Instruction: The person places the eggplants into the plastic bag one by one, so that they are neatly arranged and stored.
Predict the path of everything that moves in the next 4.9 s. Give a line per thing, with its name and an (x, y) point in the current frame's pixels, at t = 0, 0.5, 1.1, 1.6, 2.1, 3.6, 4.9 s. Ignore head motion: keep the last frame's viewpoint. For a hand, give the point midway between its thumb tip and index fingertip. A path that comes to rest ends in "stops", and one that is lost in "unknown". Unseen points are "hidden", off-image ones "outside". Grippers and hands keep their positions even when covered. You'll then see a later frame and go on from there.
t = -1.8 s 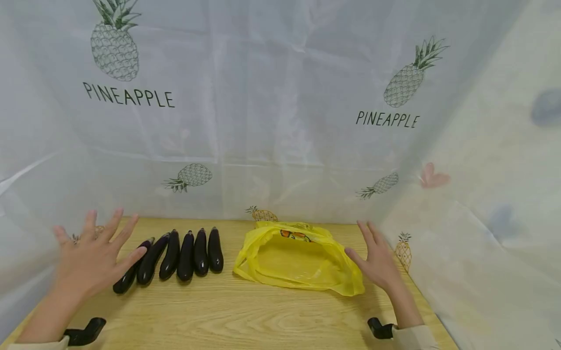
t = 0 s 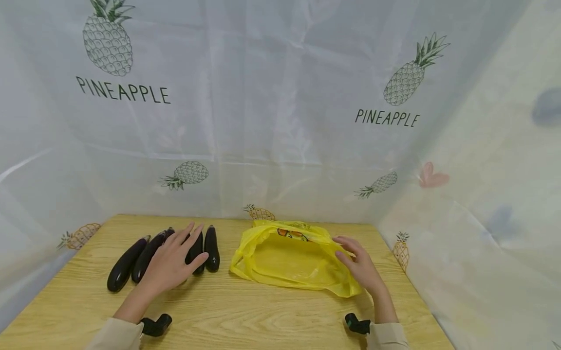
dark purple eggplant: (211, 248) (211, 248) (211, 248) (214, 249) (216, 247) (214, 235) (237, 240)
left hand: (203, 243) (212, 241) (215, 249) (218, 253) (221, 253) (218, 239) (234, 248)

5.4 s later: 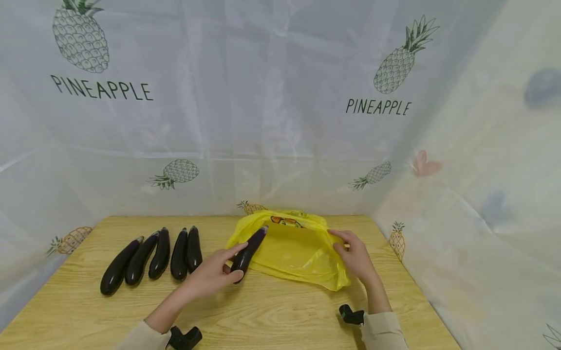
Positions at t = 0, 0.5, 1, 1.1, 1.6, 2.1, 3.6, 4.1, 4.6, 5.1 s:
dark purple eggplant: (248, 252) (253, 245) (256, 238) (257, 238) (256, 235) stops
left hand: (246, 260) (254, 251) (256, 244) (256, 242) (255, 240) (253, 241) (248, 238) (245, 240) (225, 236) (204, 243)

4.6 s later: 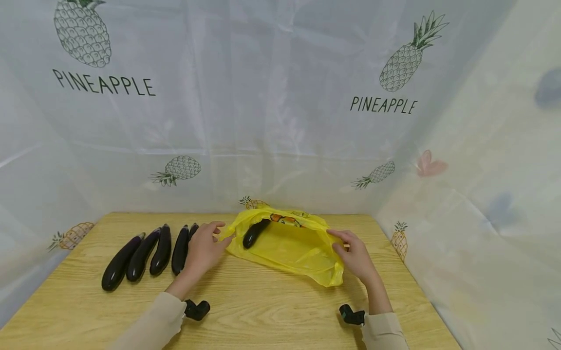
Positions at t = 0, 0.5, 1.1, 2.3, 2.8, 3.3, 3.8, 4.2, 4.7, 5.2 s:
dark purple eggplant: (193, 231) (193, 231) (193, 247) (203, 248) (206, 248) (208, 239) (221, 242) (233, 246) (249, 247) (259, 242)
left hand: (227, 234) (206, 241) (196, 250) (199, 257) (200, 257) (203, 248) (213, 253) (225, 258) (239, 258) (253, 249)

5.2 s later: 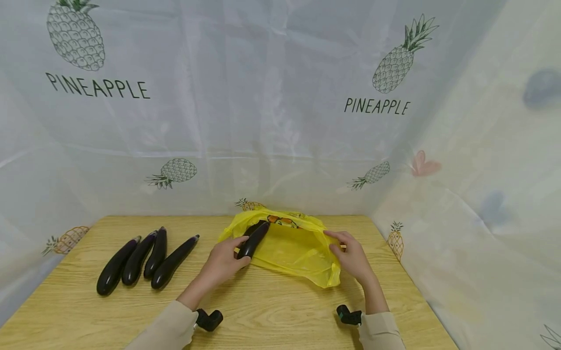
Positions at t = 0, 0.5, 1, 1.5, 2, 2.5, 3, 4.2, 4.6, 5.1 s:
left hand: (250, 251) (256, 244) (260, 243) (259, 244) (259, 243) (258, 243) (256, 244) (198, 241) (177, 247) (167, 259)

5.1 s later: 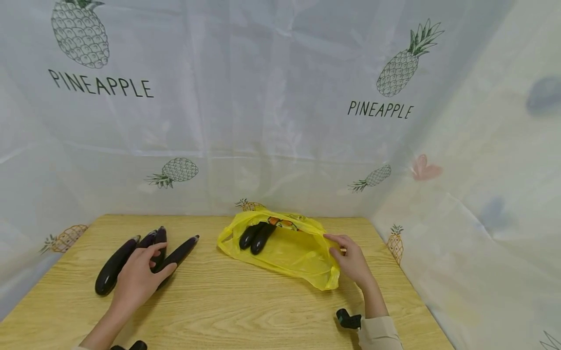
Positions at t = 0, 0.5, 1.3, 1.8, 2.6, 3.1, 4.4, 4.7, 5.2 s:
dark purple eggplant: (176, 258) (174, 260) (175, 261) (176, 263) (179, 264) (194, 258) (258, 248) (266, 245) (270, 242)
left hand: (167, 259) (164, 265) (165, 272) (166, 275) (170, 275) (183, 271) (250, 262) (259, 258) (267, 253)

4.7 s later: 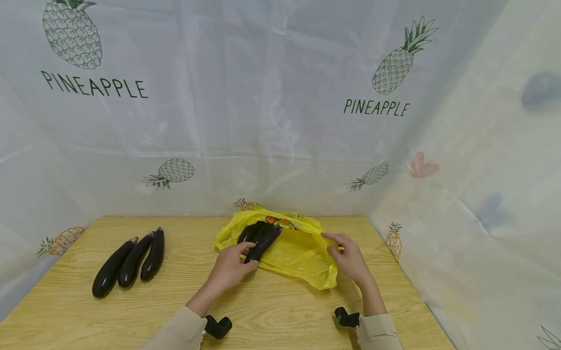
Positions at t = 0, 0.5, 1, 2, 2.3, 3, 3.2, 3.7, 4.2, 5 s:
left hand: (257, 258) (264, 253) (266, 254) (267, 245) (268, 244) (267, 243) (262, 242) (231, 233) (195, 237) (155, 257)

